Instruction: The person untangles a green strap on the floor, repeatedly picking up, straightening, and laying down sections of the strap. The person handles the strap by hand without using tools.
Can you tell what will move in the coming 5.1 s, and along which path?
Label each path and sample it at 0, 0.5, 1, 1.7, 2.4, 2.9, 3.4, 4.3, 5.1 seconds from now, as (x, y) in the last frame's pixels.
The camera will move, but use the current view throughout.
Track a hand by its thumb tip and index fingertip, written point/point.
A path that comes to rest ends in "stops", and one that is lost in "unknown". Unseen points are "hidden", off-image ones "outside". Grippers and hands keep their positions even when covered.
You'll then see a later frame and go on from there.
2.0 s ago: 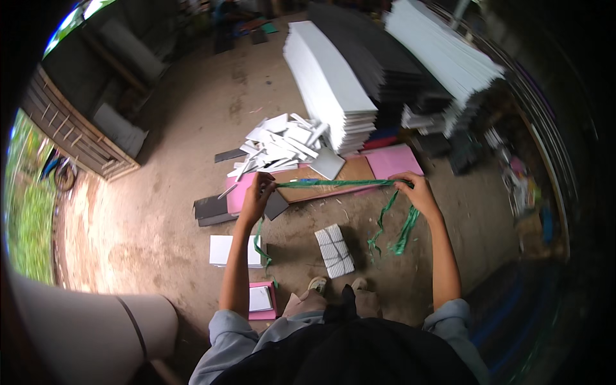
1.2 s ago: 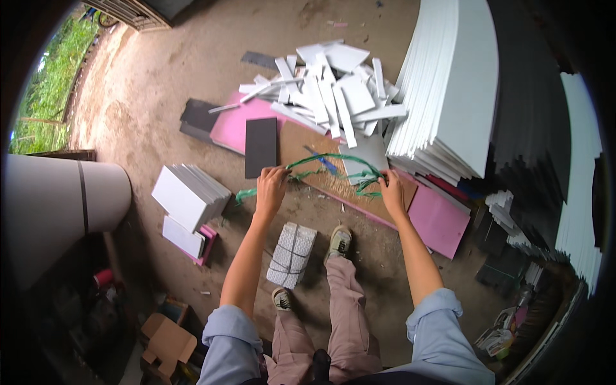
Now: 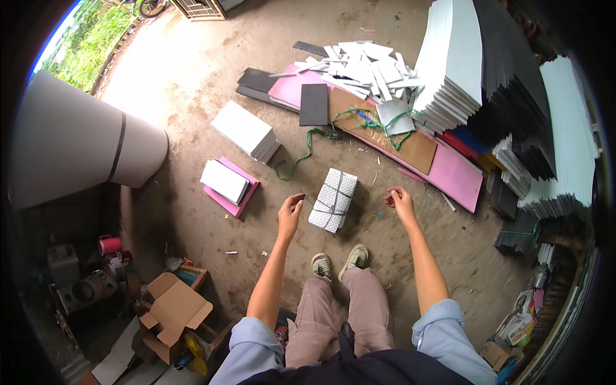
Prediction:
green plastic strap: (337, 116) (337, 116) (337, 116) (337, 116) (337, 116) (337, 116) (333, 138) (328, 141) (325, 146)
tied bundle of white textured foam sheets: (333, 200) (335, 200) (345, 201) (399, 226) (404, 212) stops
left hand: (302, 201)/(302, 195) (326, 199)/(317, 190) (343, 184)/(337, 175) (392, 207)/(394, 196) (296, 176)/(295, 172) (312, 158)/(306, 154) (307, 174)/(307, 171) (324, 158)/(320, 154) (305, 153)/(306, 156)
right hand: (393, 191)/(388, 191) (352, 196)/(358, 191) (359, 194)/(372, 185) (401, 216)/(411, 210) (329, 164)/(329, 161) (335, 153)/(333, 153) (325, 141)/(323, 143) (324, 150)/(325, 148) (334, 150)/(331, 152)

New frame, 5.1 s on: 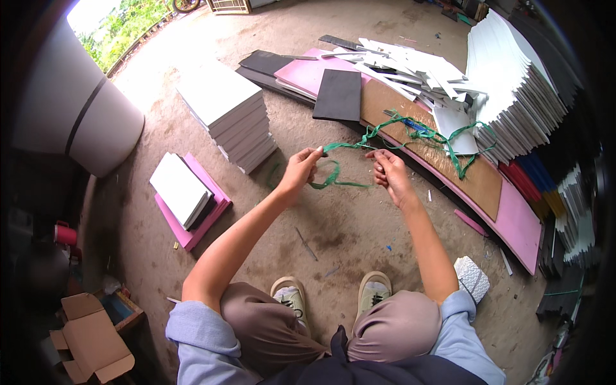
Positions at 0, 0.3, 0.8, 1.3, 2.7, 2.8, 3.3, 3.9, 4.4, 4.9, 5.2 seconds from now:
green plastic strap: (358, 145) (365, 149) (362, 170) (362, 174) (363, 163) (361, 163) (377, 179) (371, 173) (373, 170) stops
left hand: (319, 149)/(320, 158) (275, 143)/(279, 154) (339, 182)/(341, 177) (342, 164)/(346, 171) (357, 172)/(350, 176) (353, 171)/(349, 175) (342, 207)/(343, 196) (371, 183)/(362, 182) (369, 184)/(365, 184) (379, 179)/(366, 168) (372, 175)/(367, 172)
right hand: (377, 153)/(369, 157) (420, 156)/(413, 159) (375, 175)/(363, 179) (359, 189)/(353, 189) (379, 185)/(378, 186) (391, 185)/(394, 180) (394, 163)/(387, 159) (379, 168)/(376, 166) (385, 166)/(382, 161) (382, 166)/(383, 162) (380, 167)/(378, 161)

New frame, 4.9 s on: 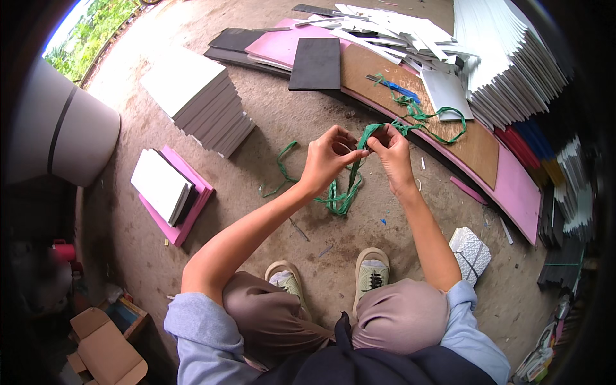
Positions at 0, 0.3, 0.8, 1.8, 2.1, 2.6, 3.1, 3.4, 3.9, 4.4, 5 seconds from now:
green plastic strap: (364, 141) (360, 138) (361, 143) (360, 146) (357, 147) (355, 138) (360, 153) (365, 177) (365, 188) (367, 186) (353, 187)
left hand: (366, 152)/(351, 141) (358, 148)/(352, 145) (353, 148)/(348, 149) (352, 143)/(355, 145) (348, 141)/(349, 142) (331, 128)/(337, 135) (277, 112)/(272, 115) (288, 157)/(282, 158) (312, 173)/(307, 170) (297, 220)/(305, 216) (368, 142)/(370, 152)
right hand: (369, 138)/(370, 133) (366, 139)/(363, 132) (363, 146)/(360, 143) (368, 144)/(363, 140) (370, 143)/(365, 139) (379, 130)/(374, 132) (454, 136)/(453, 133) (430, 185)/(432, 185) (376, 166)/(385, 165) (409, 138)/(407, 142) (358, 192)/(359, 190)

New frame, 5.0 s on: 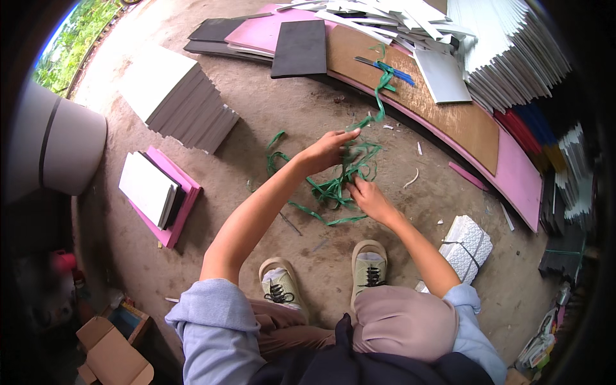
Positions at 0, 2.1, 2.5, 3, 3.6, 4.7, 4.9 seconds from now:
green plastic strap: (342, 178) (286, 196) (277, 182) (313, 174) (318, 173) (324, 163) (340, 170)
left hand: (356, 129)/(360, 139) (264, 109)/(269, 86) (211, 90)/(224, 102) (222, 116)/(228, 136) (267, 138)/(268, 161) (368, 115)/(367, 121) (294, 108)/(295, 124)
right hand: (348, 184)/(349, 181) (277, 97)/(282, 93) (327, 72)/(322, 74) (429, 79)/(424, 83) (326, 147)/(332, 139) (416, 99)/(417, 113) (449, 109)/(446, 118)

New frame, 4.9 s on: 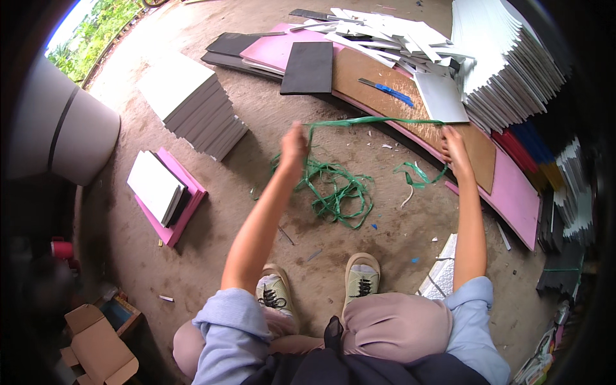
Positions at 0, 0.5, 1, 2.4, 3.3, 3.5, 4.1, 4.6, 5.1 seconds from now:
green plastic strap: (339, 183) (326, 182) (323, 174) (345, 175) (295, 177) (310, 172) (306, 176) (311, 174) (314, 163)
left hand: (301, 122)/(301, 138) (263, 135)/(271, 149) (246, 175)/(242, 178) (232, 150)/(240, 149) (159, 206)/(163, 200) (161, 212)/(166, 207) (203, 189)/(195, 189) (294, 191)/(287, 177) (236, 158)/(239, 165)
right hand: (444, 129)/(441, 138) (361, 167)/(370, 136) (413, 120)/(413, 127) (442, 164)/(450, 161) (420, 134)/(419, 132) (438, 146)/(437, 146) (336, 170)/(334, 147) (339, 164)/(338, 155) (365, 144)/(369, 150)

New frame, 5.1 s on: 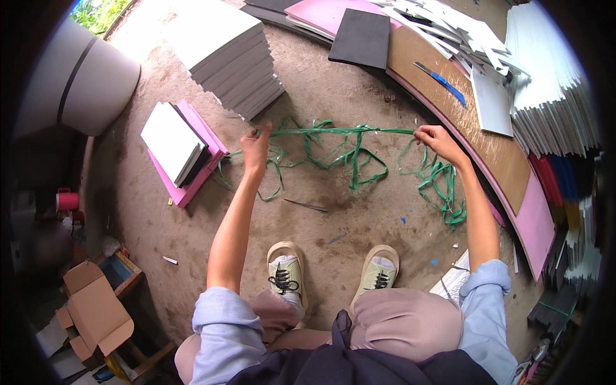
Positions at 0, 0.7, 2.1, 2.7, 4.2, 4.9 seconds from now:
green plastic strap: (356, 142) (377, 141) (389, 123) (356, 190) (380, 167) (334, 140)
left hand: (268, 122)/(270, 130) (273, 142)/(261, 145) (311, 133)/(312, 140) (276, 145)/(267, 157) (354, 189)/(350, 166) (231, 150)/(238, 162)
right hand: (414, 134)/(415, 141) (445, 147)/(446, 158) (509, 143)/(507, 140) (380, 173)/(384, 144) (462, 151)/(456, 164) (451, 134)/(448, 142)

